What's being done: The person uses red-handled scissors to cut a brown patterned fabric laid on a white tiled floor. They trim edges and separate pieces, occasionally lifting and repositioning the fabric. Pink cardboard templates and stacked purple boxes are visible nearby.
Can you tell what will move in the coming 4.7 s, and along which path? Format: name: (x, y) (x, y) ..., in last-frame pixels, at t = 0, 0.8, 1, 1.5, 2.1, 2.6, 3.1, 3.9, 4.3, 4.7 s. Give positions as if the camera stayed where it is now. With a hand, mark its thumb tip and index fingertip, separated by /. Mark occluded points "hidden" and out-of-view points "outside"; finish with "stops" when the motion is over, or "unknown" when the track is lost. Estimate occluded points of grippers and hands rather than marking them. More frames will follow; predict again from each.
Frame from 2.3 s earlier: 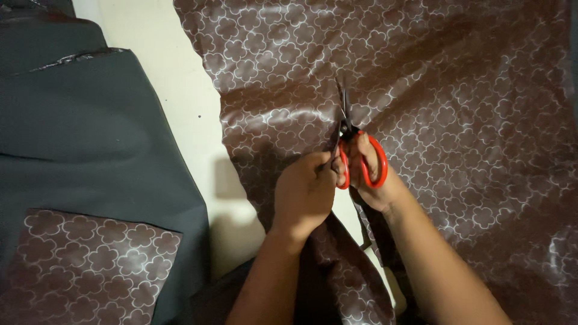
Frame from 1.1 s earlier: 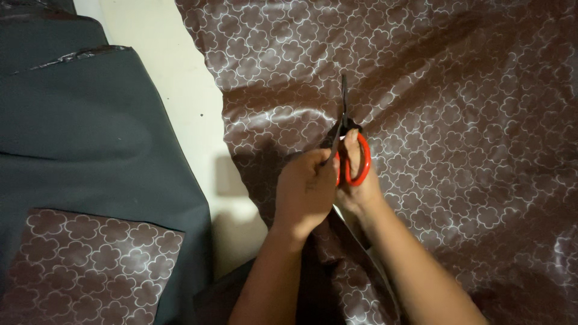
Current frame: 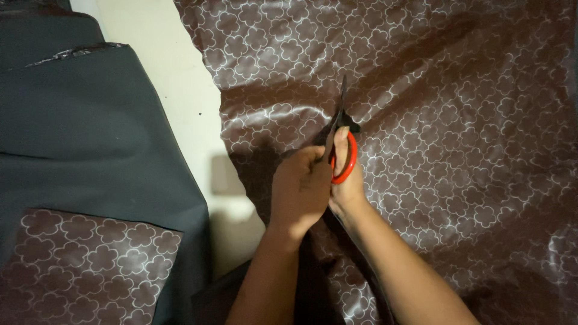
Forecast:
red-handled scissors: (343, 140) (351, 131) (352, 132) (360, 131) (363, 130) (341, 119) (344, 114) (354, 107) (362, 102) (366, 99)
left hand: (325, 163)/(335, 159) (317, 168)/(320, 160) (315, 168)/(318, 158) (309, 170)/(309, 158) (303, 166)/(308, 159) (305, 168)/(316, 161) (304, 165)/(315, 156) (300, 170)/(308, 169) (297, 171)/(305, 168) (295, 171)/(303, 163)
right hand: (346, 133)/(315, 153) (361, 118)/(336, 143) (364, 120)/(335, 145) (370, 117)/(348, 144) (377, 116)/(353, 143) (350, 108)/(333, 133) (354, 101)/(335, 124) (364, 89)/(336, 120) (374, 88)/(349, 120) (377, 86)/(357, 118)

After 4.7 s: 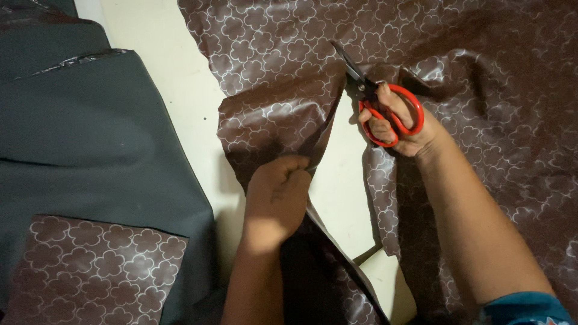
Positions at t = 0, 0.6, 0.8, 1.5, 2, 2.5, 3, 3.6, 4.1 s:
red-handled scissors: (375, 99) (360, 108) (357, 104) (359, 90) (367, 89) (362, 79) (363, 71) (360, 69) (363, 112)
long brown patterned fabric strip: (275, 126) (274, 126) (274, 126) (274, 126) (273, 125) (271, 126) (267, 125) (265, 132) (243, 120)
left hand: (302, 173)/(311, 166) (303, 175)/(311, 168) (302, 174)/(310, 165) (303, 177)/(313, 173) (295, 177)/(306, 170) (289, 182)/(304, 172) (281, 193)/(296, 181) (269, 215)/(289, 204) (154, 165)/(133, 145)
right hand: (387, 85)/(366, 118) (367, 97)/(346, 125) (358, 90)/(340, 118) (362, 72)/(346, 107) (368, 73)/(357, 105) (356, 64)/(349, 98) (356, 53)/(354, 87) (349, 52)/(347, 86) (357, 116)/(373, 140)

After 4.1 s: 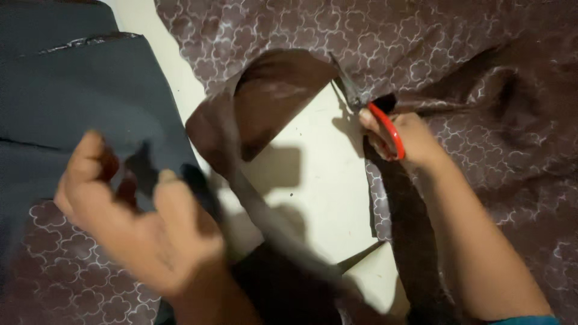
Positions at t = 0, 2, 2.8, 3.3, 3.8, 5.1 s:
red-handled scissors: (368, 112) hidden (387, 169) (381, 176) (405, 118) (445, 94)
long brown patterned fabric strip: (253, 113) (281, 203) (270, 168) (289, 185) (266, 175) (266, 175)
large brown patterned fabric sheet: (479, 122) hidden (453, 83) stops
left hand: (161, 154)/(141, 132) (310, 206)/(284, 200) (207, 67)/(194, 66) (267, 128)/(258, 104) (289, 202)/(288, 167) (313, 216)/(311, 188)

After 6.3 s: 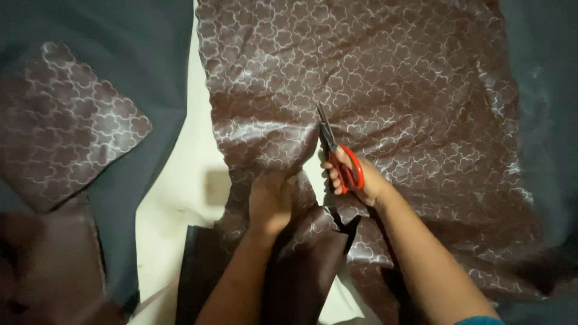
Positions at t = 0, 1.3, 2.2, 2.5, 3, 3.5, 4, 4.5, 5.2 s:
red-handled scissors: (339, 154) (332, 150) (331, 132) (328, 127) (329, 117) (315, 117) (317, 108) (316, 103) (309, 110)
long brown patterned fabric strip: (269, 172) (265, 167) (258, 156) (254, 154) (249, 154) (248, 150) (242, 151) (253, 140) (253, 140)
left hand: (292, 180)/(292, 176) (277, 166)/(275, 174) (260, 165)/(264, 166) (253, 166)/(259, 161) (244, 168)/(254, 168) (236, 168)/(246, 176) (230, 169)/(236, 174) (299, 132)/(282, 83) (272, 141)/(273, 118)
right hand: (340, 149)/(327, 166) (332, 145)/(323, 163) (327, 124)/(321, 147) (326, 119)/(320, 141) (331, 105)/(319, 132) (315, 104)/(305, 129) (314, 97)/(309, 122) (312, 93)/(309, 118) (303, 103)/(303, 122)

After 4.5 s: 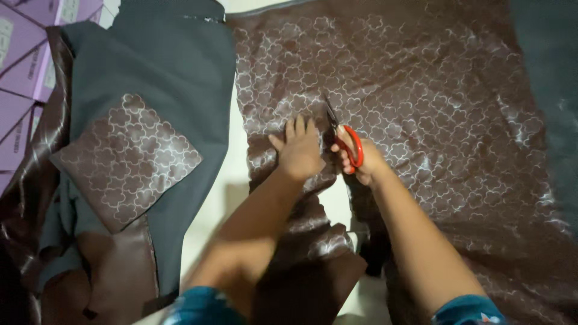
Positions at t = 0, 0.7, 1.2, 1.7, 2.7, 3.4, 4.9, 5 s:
red-handled scissors: (341, 135) (334, 141) (338, 134) (339, 126) (333, 105) (326, 84) (325, 65) (326, 61)
left hand: (325, 161)/(310, 117) (300, 168)/(300, 147) (307, 170)/(304, 149) (308, 172)/(306, 153) (310, 174)/(307, 155) stops
right hand: (337, 126)/(334, 148) (329, 135)/(329, 151) (332, 125)/(333, 142) (333, 118)/(334, 134) (325, 94)/(326, 111) (317, 69)/(317, 90) (315, 46)/(316, 66) (317, 42)/(317, 64)

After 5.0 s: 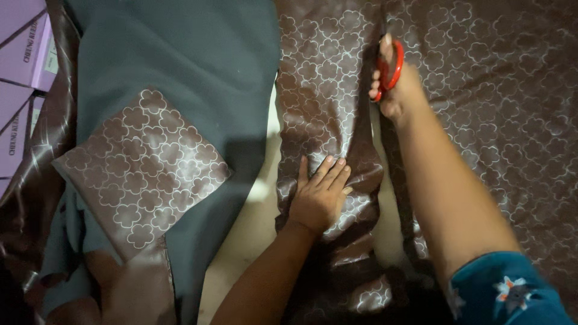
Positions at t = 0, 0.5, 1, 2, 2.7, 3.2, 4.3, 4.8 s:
red-handled scissors: (387, 52) (388, 47) (391, 47) (417, 234) outside outside hidden hidden
long brown patterned fabric strip: (327, 167) (327, 167) (327, 167) (327, 167) outside hidden hidden hidden
left hand: (350, 190)/(346, 168) (346, 194)/(344, 172) (339, 212)/(340, 186) (349, 194)/(347, 177) outside unknown
right hand: (381, 28)/(374, 55) (384, 18)/(375, 48) (388, 29)/(382, 54) (409, 240)/(406, 232) outside outside unknown

